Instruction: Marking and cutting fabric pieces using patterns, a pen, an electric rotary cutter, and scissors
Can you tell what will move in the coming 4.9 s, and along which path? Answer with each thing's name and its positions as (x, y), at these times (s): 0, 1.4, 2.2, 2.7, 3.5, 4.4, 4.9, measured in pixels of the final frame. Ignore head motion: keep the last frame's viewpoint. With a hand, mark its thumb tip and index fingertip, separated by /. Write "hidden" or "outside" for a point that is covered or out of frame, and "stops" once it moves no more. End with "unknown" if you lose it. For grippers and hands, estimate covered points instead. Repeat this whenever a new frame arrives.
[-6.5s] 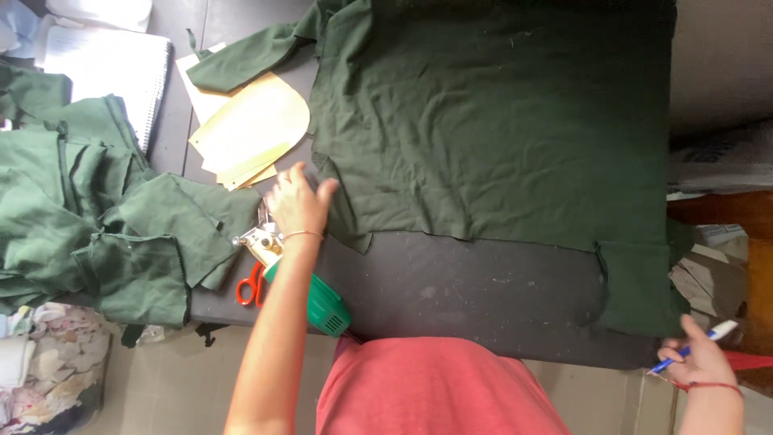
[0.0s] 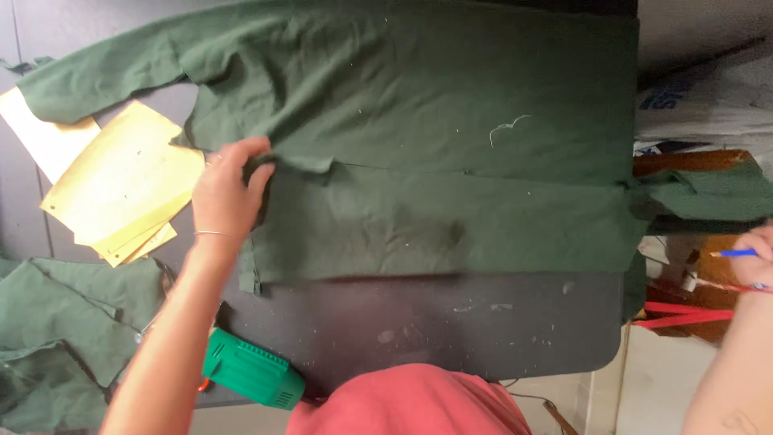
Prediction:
blue and white pen: hidden (437, 274) (420, 270) (429, 228) (420, 224) (256, 228) (273, 173)
large dark green fabric: (441, 145) (419, 125) stops
rounded yellow paper pattern: (123, 181) (108, 191) (75, 206) (301, 239) (299, 237) (279, 241) (261, 248)
left hand: (268, 175)/(270, 153) (186, 210)/(148, 171) (131, 239)/(132, 199) (335, 277)/(342, 262) (350, 262)/(326, 226) (349, 261)/(331, 240) (344, 264)/(320, 229)

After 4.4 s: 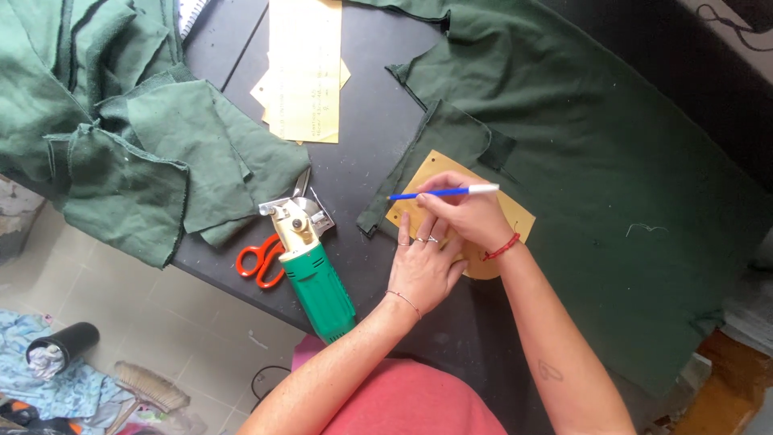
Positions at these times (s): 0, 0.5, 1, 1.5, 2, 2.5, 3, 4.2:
blue and white pen: (444, 192) (475, 155) (493, 180) (575, 256) (486, 268) (512, 275) (545, 275) (584, 300)
rounded yellow paper pattern: (459, 215) (452, 214) (460, 216) (460, 216) (470, 215) (465, 219) (467, 217) (531, 262)
left hand: (469, 263)/(464, 236) (468, 263)/(474, 224) (464, 228)/(459, 214) (476, 258)/(490, 203) (443, 215)/(457, 195) (425, 216)/(455, 203) (497, 270)/(515, 227) (501, 290)/(527, 276)
right hand: (419, 205)/(418, 194) (445, 163)/(447, 158) (474, 169)/(468, 159) (556, 236)/(551, 227) (448, 252)/(446, 248) (477, 268)/(473, 264) (518, 276)/(514, 273) (564, 295)/(568, 298)

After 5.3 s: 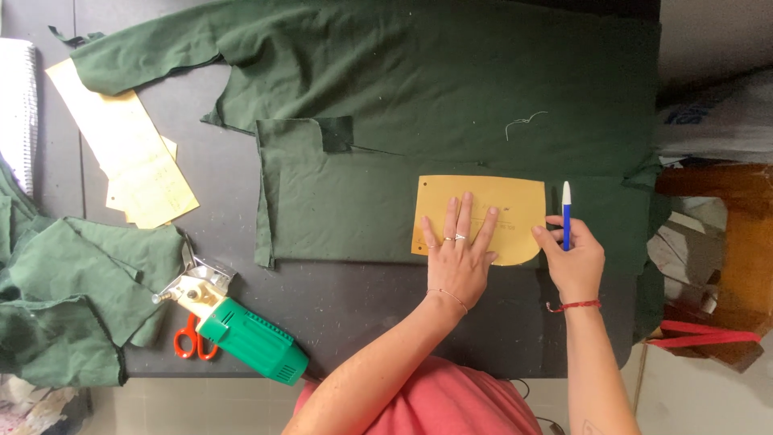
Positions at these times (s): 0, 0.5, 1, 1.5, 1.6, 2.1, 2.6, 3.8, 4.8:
blue and white pen: (566, 222) (485, 213) (456, 141) (488, 177) (528, 182) (566, 231) (519, 298) (596, 244) (551, 309)
rounded yellow paper pattern: (479, 219) (480, 215) (482, 218) (477, 217) (476, 220) (473, 218) (474, 217) (485, 208) (41, 100)
green electric rotary cutter: (234, 326) (234, 326) (234, 326) (234, 326) (234, 326) (234, 326) (234, 326) (234, 326) (244, 307)
left hand: (495, 256)/(496, 210) (483, 258)/(482, 228) (490, 254)/(488, 222) (484, 247)/(484, 208) (494, 259)/(496, 212) (493, 250)/(511, 213) (493, 247)/(510, 211) (452, 237)/(471, 215) outside
right hand: (536, 230)/(548, 222) (461, 217)/(451, 218) (428, 172)/(425, 165) (462, 181)/(460, 172) (495, 180)/(494, 172) (557, 211)/(557, 201) (522, 279)/(522, 271) (566, 255)/(567, 254) (249, 399)/(259, 340)

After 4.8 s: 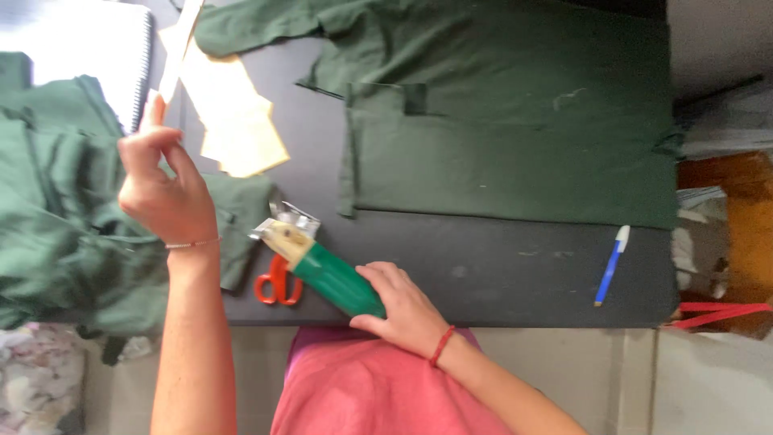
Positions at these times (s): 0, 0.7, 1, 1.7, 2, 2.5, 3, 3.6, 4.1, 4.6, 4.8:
rounded yellow paper pattern: (176, 58) (148, 133) stops
green electric rotary cutter: (320, 266) (418, 314) (440, 292) (454, 255) (477, 235) (503, 185) (535, 146) (517, 121) (474, 110) (415, 105) (383, 104)
left hand: (163, 148)/(180, 143) (316, 216)/(326, 212) (415, 237)/(425, 203) (419, 238)/(428, 204) (420, 237)/(430, 204) (423, 232)/(434, 197) (420, 225)/(428, 201) (417, 221)/(423, 199) (416, 227)/(424, 199) (417, 231)/(422, 203) (419, 238)/(428, 214)
right hand: (355, 326)/(362, 274) (400, 307)/(406, 295) (394, 271)/(428, 275) (415, 222)/(443, 239) (437, 212)/(465, 222) (461, 183)/(485, 180) (519, 156)/(519, 138) (513, 142)/(506, 123) (464, 138)/(459, 114) (399, 132)/(401, 108) (370, 134)/(369, 104)

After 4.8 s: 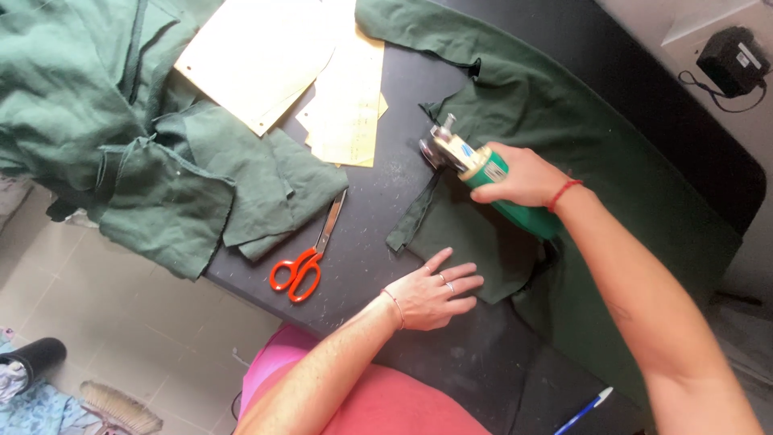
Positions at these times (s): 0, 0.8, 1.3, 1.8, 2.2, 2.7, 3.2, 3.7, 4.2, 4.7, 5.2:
green electric rotary cutter: (489, 175) (555, 431) (524, 422) outside outside (482, 417) (485, 396) (485, 372) (488, 353) (531, 326) (526, 294)
green fabric pocket piece: (465, 236) (417, 310) (379, 279) (420, 323) (417, 316) (415, 314) (413, 312) (409, 311) (407, 312) stops
left hand: (450, 312)/(474, 300) (368, 317)/(361, 329) (429, 346)/(431, 310) (440, 346)/(444, 316) (454, 345)/(445, 285) (452, 347)/(445, 285) (451, 347)/(444, 284) (452, 352)/(448, 282) (448, 351)/(448, 280) (449, 353)/(451, 286) (454, 347)/(463, 315)
right hand: (469, 203)/(479, 170) (536, 432)/(549, 411) (507, 421)/(518, 396) outside/(491, 432) (465, 428)/(479, 420) (466, 407)/(479, 401) (467, 386)/(478, 375) (469, 362)/(480, 354) (451, 343)/(476, 342) (509, 348)/(521, 313) (516, 326)/(516, 288)

